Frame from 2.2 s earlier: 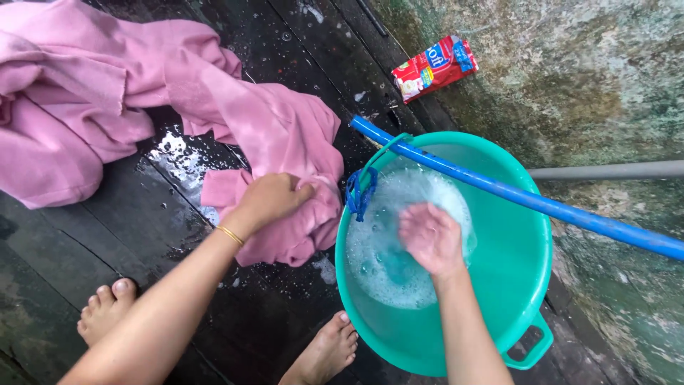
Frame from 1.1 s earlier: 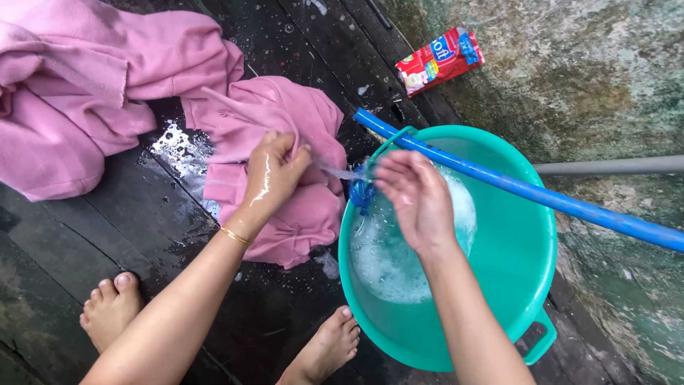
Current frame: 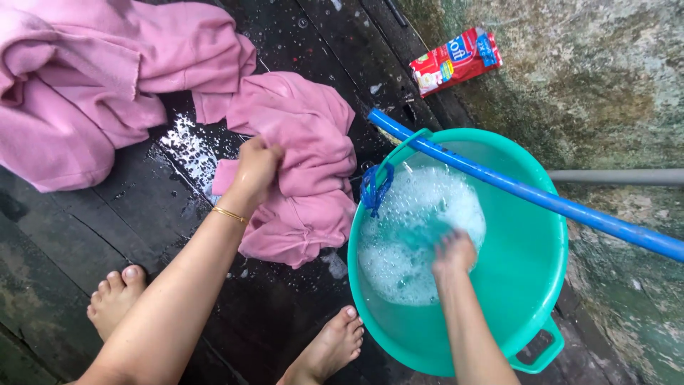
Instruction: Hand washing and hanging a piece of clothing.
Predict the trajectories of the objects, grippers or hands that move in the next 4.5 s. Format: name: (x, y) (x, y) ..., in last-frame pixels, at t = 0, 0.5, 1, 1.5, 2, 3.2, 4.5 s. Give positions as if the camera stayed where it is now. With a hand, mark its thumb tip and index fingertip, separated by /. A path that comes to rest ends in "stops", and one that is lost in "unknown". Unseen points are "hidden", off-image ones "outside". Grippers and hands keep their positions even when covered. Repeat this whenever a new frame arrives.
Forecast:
pink garment: (256, 112) (252, 107) (253, 108) (252, 105) (253, 100) (266, 103) (257, 94)
left hand: (288, 149)/(278, 153) (270, 111)/(295, 116) (258, 121)/(273, 122) (286, 144)/(287, 138) (282, 127)/(288, 133) (296, 119)/(305, 133) (229, 94)/(267, 91)
right hand: (457, 227)/(453, 223) (407, 160)/(375, 150) (465, 236)/(459, 237) (410, 150)/(388, 146) (451, 208)/(435, 206) (284, 143)/(298, 150) (302, 72)/(306, 86)

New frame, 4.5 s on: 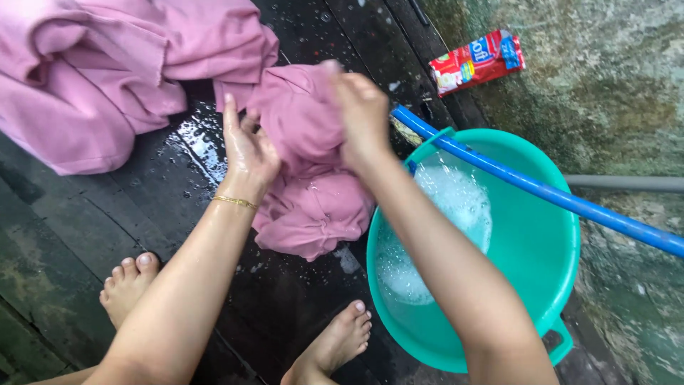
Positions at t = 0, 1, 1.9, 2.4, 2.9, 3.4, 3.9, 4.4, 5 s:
pink garment: (273, 98) (278, 104) (275, 87) (284, 77) (283, 82) (294, 94) (285, 80) (266, 78) (275, 80)
left hand: (244, 95)/(281, 95) (294, 103)/(317, 115) (299, 165)/(288, 160) (308, 158)/(308, 134) (313, 174)/(297, 155) (281, 43)/(280, 50) (258, 65)/(260, 66) (247, 13)/outside (265, 52)/(272, 44)
right hand: (322, 80)/(324, 94) (276, 145)/(274, 142) (337, 157)/(330, 154) (354, 55)/(359, 62) (342, 173)/(345, 164) (336, 58)/(346, 61) (362, 56)/(382, 19) (325, 104)/(317, 86) (376, 58)/(382, 47)

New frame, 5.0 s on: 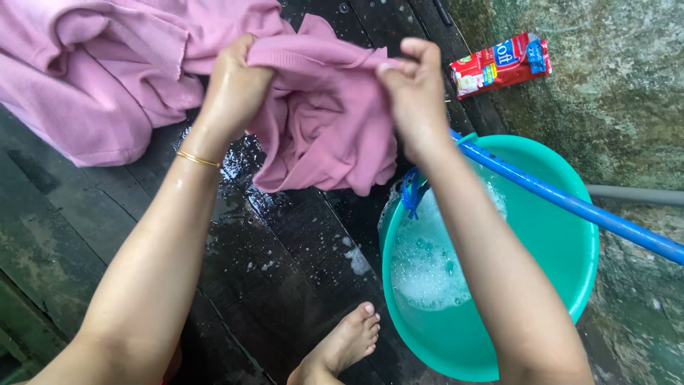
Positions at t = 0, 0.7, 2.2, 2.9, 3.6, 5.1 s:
pink garment: (283, 86) (270, 101) (263, 65) (173, 77) (255, 79) (271, 91)
left hand: (274, 59)/(280, 51) (271, 70)/(276, 55) (327, 122)/(311, 103) unknown
right hand: (383, 63)/(389, 52) (313, 140)/(318, 120) (421, 44)/(402, 61) (335, 122)/(349, 120) (399, 86)/(383, 76) (336, 178)/(346, 115)

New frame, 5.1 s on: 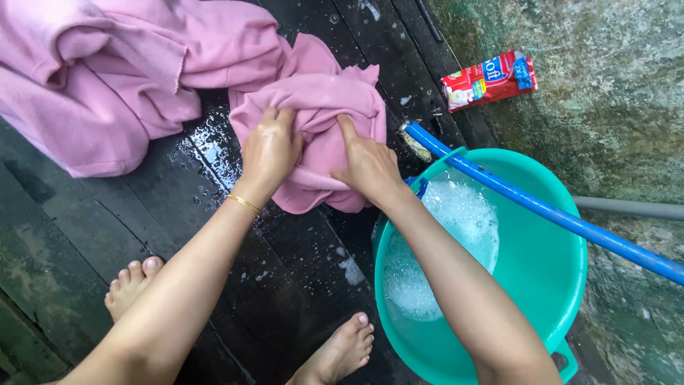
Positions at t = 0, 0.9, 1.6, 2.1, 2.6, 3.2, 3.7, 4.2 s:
pink garment: (267, 86) (216, 41) (274, 93) (277, 87) (267, 78) (264, 53) (277, 106) (257, 48)
left hand: (302, 135)/(289, 104) (300, 50)/(303, 57) (273, 99)/(271, 82) (270, 89)/(282, 88) (303, 106)/(324, 98) (308, 94)/(303, 90) (373, 178)/(360, 158) (308, 68)/(325, 74)
right hand: (334, 177)/(345, 112) (304, 150)/(334, 135) (510, 43)/(502, 57) (321, 144)/(314, 149) (394, 126)/(391, 118) (389, 154)/(395, 144) (422, 154)/(422, 121) (337, 159)/(341, 123)

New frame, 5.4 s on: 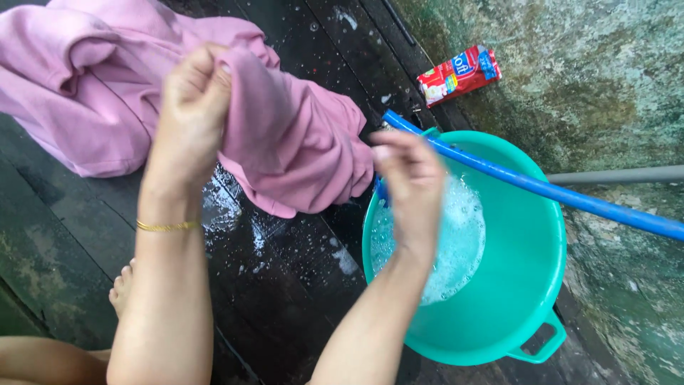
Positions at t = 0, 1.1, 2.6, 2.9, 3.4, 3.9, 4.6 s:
pink garment: (246, 112) (232, 111) (231, 118) (219, 119) (215, 123) (229, 115) (231, 110)
left hand: (231, 57)/(244, 65) (186, 63)/(195, 72) (173, 100)/(168, 100) (152, 68)/(143, 64) (279, 148)/(271, 154) (208, 64)/(220, 82) (169, 48)/(177, 52)
right hand: (374, 152)/(382, 134) (396, 135)/(392, 134) (335, 162)/(349, 150) (331, 170)/(344, 170) (283, 172)/(285, 173) (318, 163)/(324, 164) (472, 126)/(465, 127)

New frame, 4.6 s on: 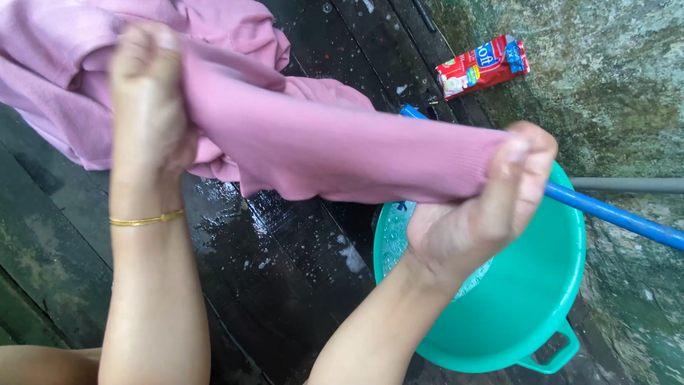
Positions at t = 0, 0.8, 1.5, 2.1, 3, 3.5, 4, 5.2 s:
pink garment: (235, 112) (223, 92) (210, 96) (233, 113) (232, 121) (228, 125) (217, 124) (242, 115)
left hand: (168, 33)/(177, 39) (247, 135)/(232, 135) (289, 116)/(291, 115) (260, 156)/(259, 159) (302, 163)/(279, 160) (289, 161)/(269, 155) (324, 118)/(327, 121) (248, 89)/(281, 113)
right hand: (510, 148)/(501, 146) (329, 171)/(341, 164) (393, 129)/(409, 115) (469, 242)/(448, 237) (456, 244)/(453, 235) (318, 158)/(306, 146) (312, 156)/(316, 144) (301, 196)/(307, 177)

